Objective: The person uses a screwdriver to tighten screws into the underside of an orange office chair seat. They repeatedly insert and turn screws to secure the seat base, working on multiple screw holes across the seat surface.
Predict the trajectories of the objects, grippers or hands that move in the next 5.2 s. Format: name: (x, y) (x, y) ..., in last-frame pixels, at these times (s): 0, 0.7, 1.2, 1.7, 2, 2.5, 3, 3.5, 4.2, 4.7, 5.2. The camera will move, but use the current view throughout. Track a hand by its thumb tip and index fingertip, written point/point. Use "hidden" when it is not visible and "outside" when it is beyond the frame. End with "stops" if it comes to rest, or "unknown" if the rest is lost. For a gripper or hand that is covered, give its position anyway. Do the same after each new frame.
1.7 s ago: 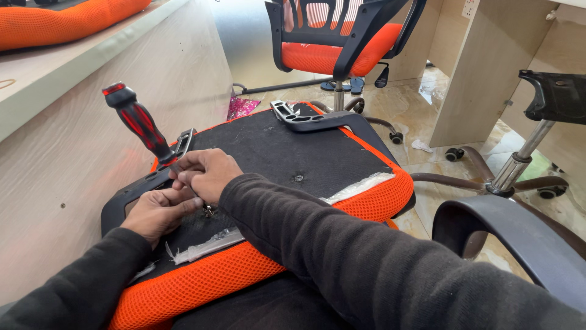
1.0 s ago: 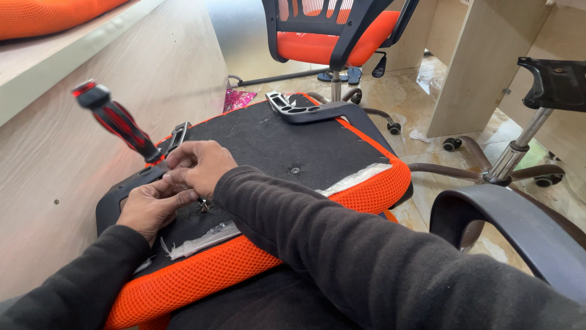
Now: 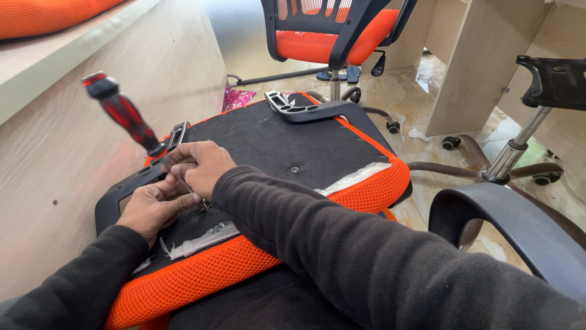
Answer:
red and black screwdriver: (143, 136) (170, 130) (196, 191) hidden hidden hidden hidden hidden hidden hidden hidden
left hand: (196, 197)/(198, 191) (160, 170)/(170, 186) (185, 186)/(183, 183) (179, 185)/(178, 182) (177, 189)/(178, 182) (179, 186)/(178, 183) (180, 188)/(179, 183) (180, 187)/(180, 182) (178, 190)/(179, 184) (180, 186)/(180, 183) (182, 185)/(180, 183)
right hand: (173, 166)/(165, 159) (203, 159)/(194, 156) (203, 195)/(201, 177) (197, 207)/(189, 197) (202, 214)/(187, 211) (200, 210)/(187, 209) (201, 213)/(187, 214) (205, 209)/(193, 206) (204, 215)/(190, 208) (204, 215)/(191, 209) (204, 215)/(201, 201)

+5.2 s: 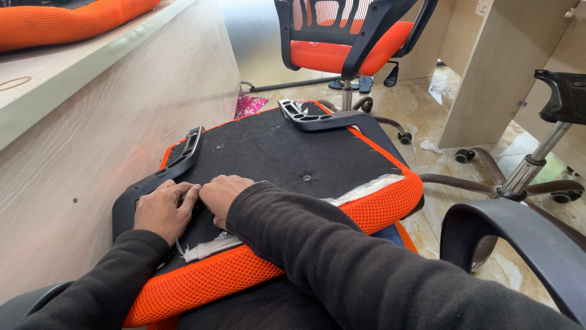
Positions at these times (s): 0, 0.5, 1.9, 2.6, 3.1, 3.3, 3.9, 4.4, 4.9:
left hand: (197, 189)/(195, 187) (195, 190)/(194, 189) (196, 190)/(194, 190) (195, 192)/(194, 191) (196, 191)/(194, 191) (195, 191)/(194, 190) (196, 191)/(194, 190) (197, 191)/(196, 188) (203, 204)/(203, 200)
right hand: (217, 220)/(214, 205) (216, 215)/(206, 204) (213, 212)/(209, 196) (210, 214)/(203, 195) (209, 216)/(206, 193) (215, 211)/(204, 193) (215, 206)/(201, 187) (216, 190)/(194, 171) (200, 187)/(213, 181)

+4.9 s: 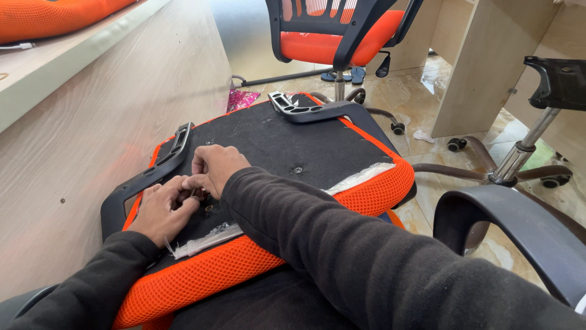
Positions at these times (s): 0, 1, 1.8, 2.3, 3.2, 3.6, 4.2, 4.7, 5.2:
small metal screw: (198, 192) hidden (185, 173) (185, 172) (189, 189) hidden hidden hidden hidden
left hand: (193, 199)/(193, 196) (178, 156)/(202, 156) (180, 158)/(202, 152) (178, 158)/(202, 154) (204, 196)/(193, 188) (192, 187)/(192, 185) (187, 188)/(190, 183) (185, 191)/(190, 181) (191, 189)/(190, 186)
right hand: (189, 182)/(202, 176) (185, 185)/(193, 184) (191, 178)/(192, 169) (191, 184)/(196, 176) (208, 172)/(211, 152) (207, 187)/(197, 185) (195, 209)/(199, 202) (200, 212)/(199, 206) (197, 217)/(210, 201)

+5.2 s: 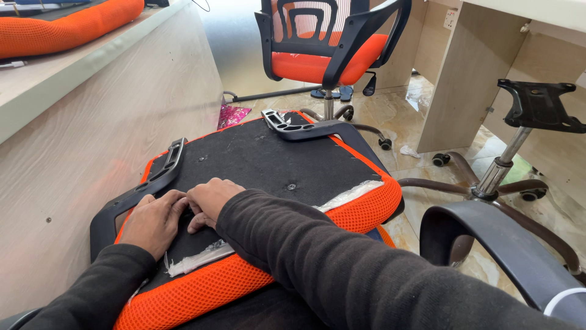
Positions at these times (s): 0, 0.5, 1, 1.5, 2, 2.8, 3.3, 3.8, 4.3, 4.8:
red and black screwdriver: hidden hidden hidden hidden hidden (187, 206) (193, 204) (197, 144) (178, 139) (170, 140)
small metal screw: hidden hidden hidden hidden hidden hidden hidden (182, 222) (170, 218) (168, 217)
left hand: (184, 203)/(183, 201) (180, 204)/(184, 198) (185, 203)/(185, 200) (186, 202)/(185, 200) (183, 203)/(186, 198) (178, 200)/(180, 199) (175, 203)/(180, 201) (209, 218)/(200, 221) (202, 222)/(200, 213) (198, 218)/(194, 217)
right hand: (189, 232)/(202, 216) (199, 226)/(193, 221) (185, 232)/(205, 218) (186, 232)/(203, 209) (186, 230)/(195, 209) (190, 225)/(197, 219) (215, 213)/(213, 198) (197, 169)/(198, 171) (189, 183)/(188, 177) (181, 188)/(179, 182)

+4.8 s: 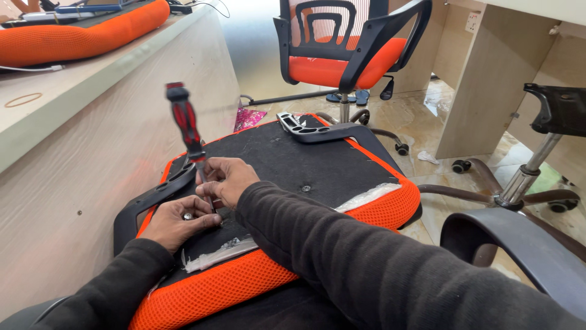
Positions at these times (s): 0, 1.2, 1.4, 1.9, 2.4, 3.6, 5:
red and black screwdriver: (192, 142) (187, 148) (188, 146) (186, 150) stops

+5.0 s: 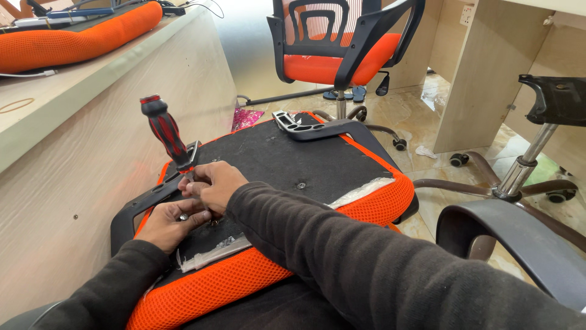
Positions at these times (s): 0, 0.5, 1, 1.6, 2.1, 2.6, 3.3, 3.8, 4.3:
red and black screwdriver: (179, 154) (170, 158) (178, 154) (171, 157) (167, 160) (163, 163) (171, 161) stops
right hand: (185, 186)/(181, 185) (188, 195)/(196, 188) (185, 187)/(180, 184) (184, 191)/(182, 186) (190, 196)/(200, 189) (184, 185)/(183, 180) (172, 171)/(165, 171) (180, 180)/(177, 159) (177, 173)/(173, 168)

